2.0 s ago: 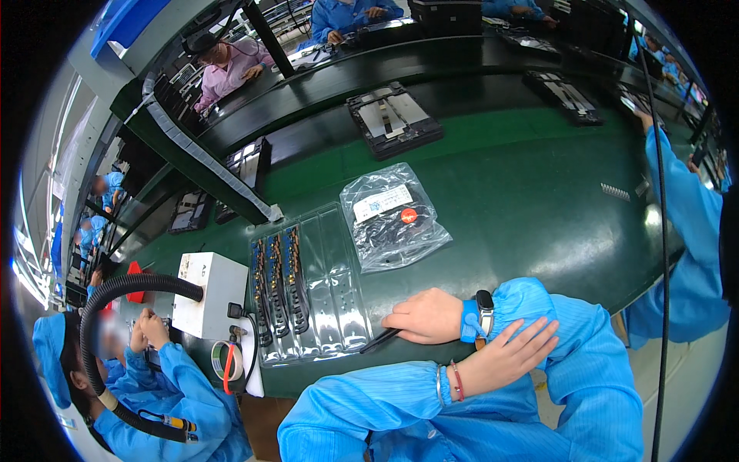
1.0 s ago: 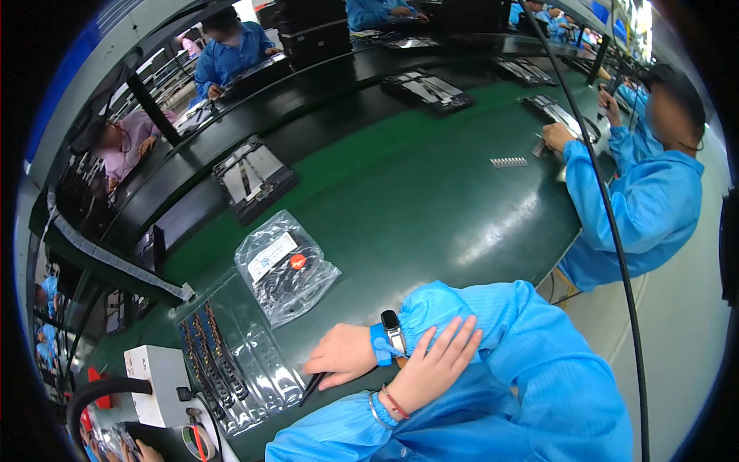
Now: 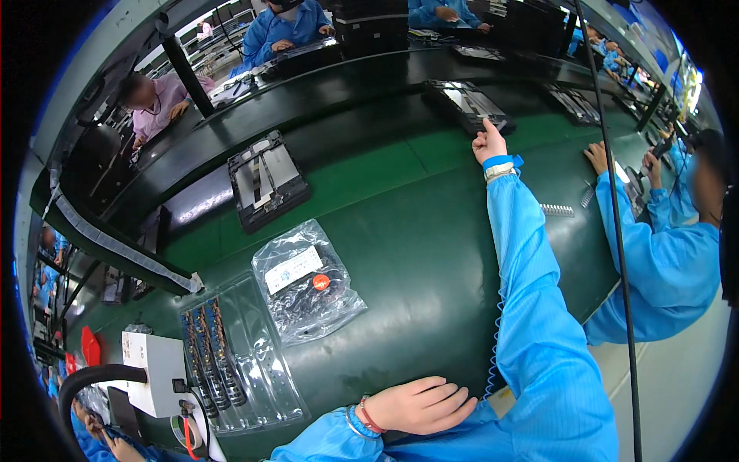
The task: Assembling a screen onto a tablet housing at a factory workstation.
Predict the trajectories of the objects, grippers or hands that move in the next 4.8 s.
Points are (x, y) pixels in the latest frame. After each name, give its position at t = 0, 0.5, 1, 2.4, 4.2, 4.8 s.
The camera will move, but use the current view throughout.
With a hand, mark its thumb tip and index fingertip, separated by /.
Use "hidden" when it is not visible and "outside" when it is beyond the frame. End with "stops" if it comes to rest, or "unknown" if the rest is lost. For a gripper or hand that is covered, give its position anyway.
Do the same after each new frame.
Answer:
open tablet assembly with silver panels: (469, 103) (464, 142) (447, 297) (377, 377) stops
black foam pad: (473, 114) (470, 157) hidden hidden hidden hidden
black tweezers: hidden hidden (509, 307) hidden (354, 295) (448, 363)
small black plastic part: hidden hidden hidden hidden (315, 305) (300, 308)
left hand: (452, 407)/(471, 398) (443, 385)/(464, 376) (425, 398)/(437, 384) (304, 384)/(297, 369) unknown
right hand: (485, 115)/(483, 123) (470, 170)/(467, 180) (490, 331)/(473, 325) (472, 330)/(449, 336) (339, 307)/(328, 294) (417, 366)/(402, 355)

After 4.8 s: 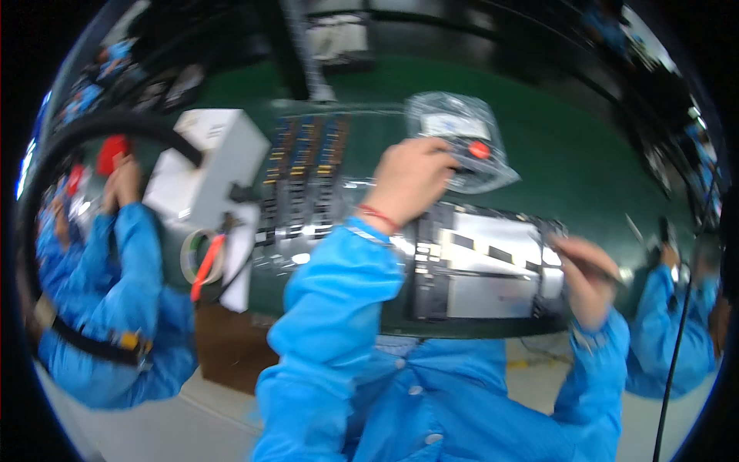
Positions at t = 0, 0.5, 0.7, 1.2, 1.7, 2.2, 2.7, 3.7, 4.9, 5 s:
black tweezers: (589, 266) (268, 318) (205, 326) (235, 353) (588, 204) (542, 210) (543, 216) (543, 210) (629, 303) (625, 308)
small black plastic part: (453, 165) hidden hidden hidden (476, 209) (497, 212) (505, 215) (499, 211) hidden hidden
left hand: (446, 172)/(453, 163) (214, 312)/(215, 291) (188, 338)/(183, 318) (196, 354)/(188, 331) (481, 222)/(483, 201) (491, 225)/(496, 206) (489, 227)/(501, 213) (490, 223)/(499, 193) (311, 154)/(312, 150) (309, 154)/(309, 150)
right hand: (555, 262)/(557, 244) (245, 326)/(232, 319) (187, 329)/(183, 328) (218, 360)/(203, 354) (569, 208)/(564, 194) (524, 218)/(517, 207) (525, 221)/(519, 209) (523, 216)/(516, 204) (603, 292)/(590, 288) (597, 302)/(582, 297)

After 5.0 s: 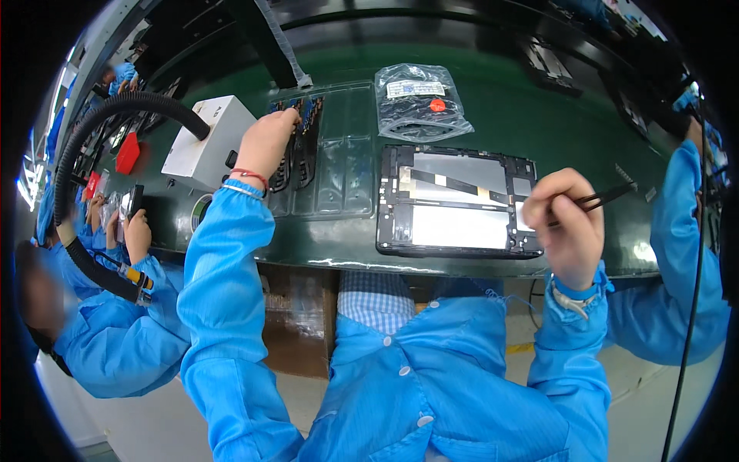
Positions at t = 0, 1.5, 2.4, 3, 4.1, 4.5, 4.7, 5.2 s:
black tweezers: (595, 201) (441, 272) (440, 280) (464, 267) (553, 256) (503, 150) (478, 180) (475, 192)
black flex cable: (297, 129) (393, 239) (397, 249) (414, 248) (499, 253) (475, 150) (462, 153) (465, 152)
left hand: (289, 127)/(290, 125) (372, 230)/(382, 216) (332, 261)/(334, 235) (398, 249)/(394, 228) (339, 164)/(340, 157) (451, 149)/(446, 142) (451, 163)/(460, 119) (452, 166)/(462, 113)
right hand: (556, 199)/(534, 195) (404, 256)/(398, 233) (407, 294)/(399, 275) (408, 261)/(408, 238) (506, 232)/(510, 219) (500, 148)/(492, 131) (481, 166)/(475, 152) (485, 172)/(478, 155)

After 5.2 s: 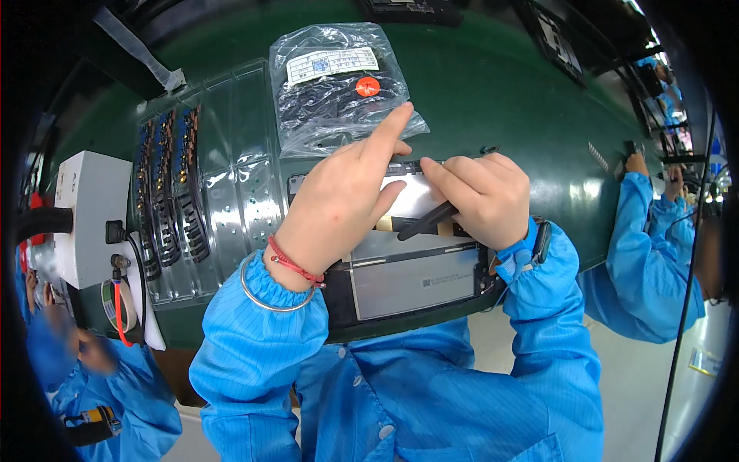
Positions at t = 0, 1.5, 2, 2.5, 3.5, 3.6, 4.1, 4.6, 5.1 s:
open tablet assembly with silver panels: (406, 240) (431, 246) (430, 243) (417, 229) (407, 243) (406, 244) (412, 297) (593, 277) (559, 320)
black tweezers: (430, 219) (547, 169) (519, 174) (518, 158) (442, 172) (441, 182) (445, 232) hidden hidden
black flex cable: (413, 164) (458, 177) (459, 179) hidden hidden hidden hidden hidden hidden
left hand: (395, 185)/(410, 106) (380, 187)/(411, 173) (395, 196)/(413, 185) (435, 200)/(432, 176) (423, 377)/(440, 331) (401, 359)/(420, 318) (418, 343)/(418, 310) (547, 372)/(616, 374) (472, 359)/(528, 358)
right hand: (441, 187)/(432, 165) (508, 177)/(507, 158) (500, 181)/(502, 175) (496, 164)/(498, 146) (457, 171)/(427, 145) (455, 179)/(425, 155) (450, 226)/(424, 195) (526, 106)/(513, 85) (448, 255)/(441, 232)

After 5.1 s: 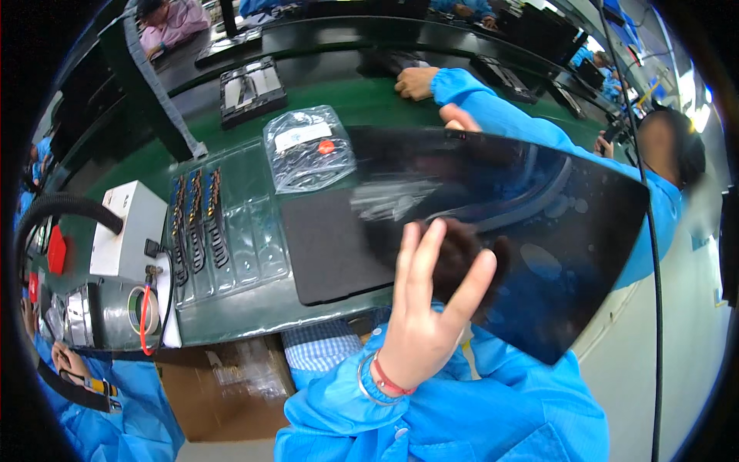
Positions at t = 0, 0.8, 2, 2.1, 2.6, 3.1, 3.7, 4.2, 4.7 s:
open tablet assembly with silver panels: (497, 225) (414, 213) (386, 60) (384, 59) (383, 42) stops
black foam pad: (337, 245) (407, 241) (386, 72) (384, 70) (386, 52) stops
left hand: (449, 287)/(477, 249) (351, 316)/(327, 289) (447, 217)/(446, 211) (448, 216)/(445, 211) (471, 258)/(474, 254) (471, 271)/(503, 248) unknown
right hand: (431, 244)/(421, 224) (424, 295)/(415, 251) (413, 90)/(404, 72) (412, 88)/(405, 67) (403, 145)/(399, 124) (345, 234)/(344, 222) stops

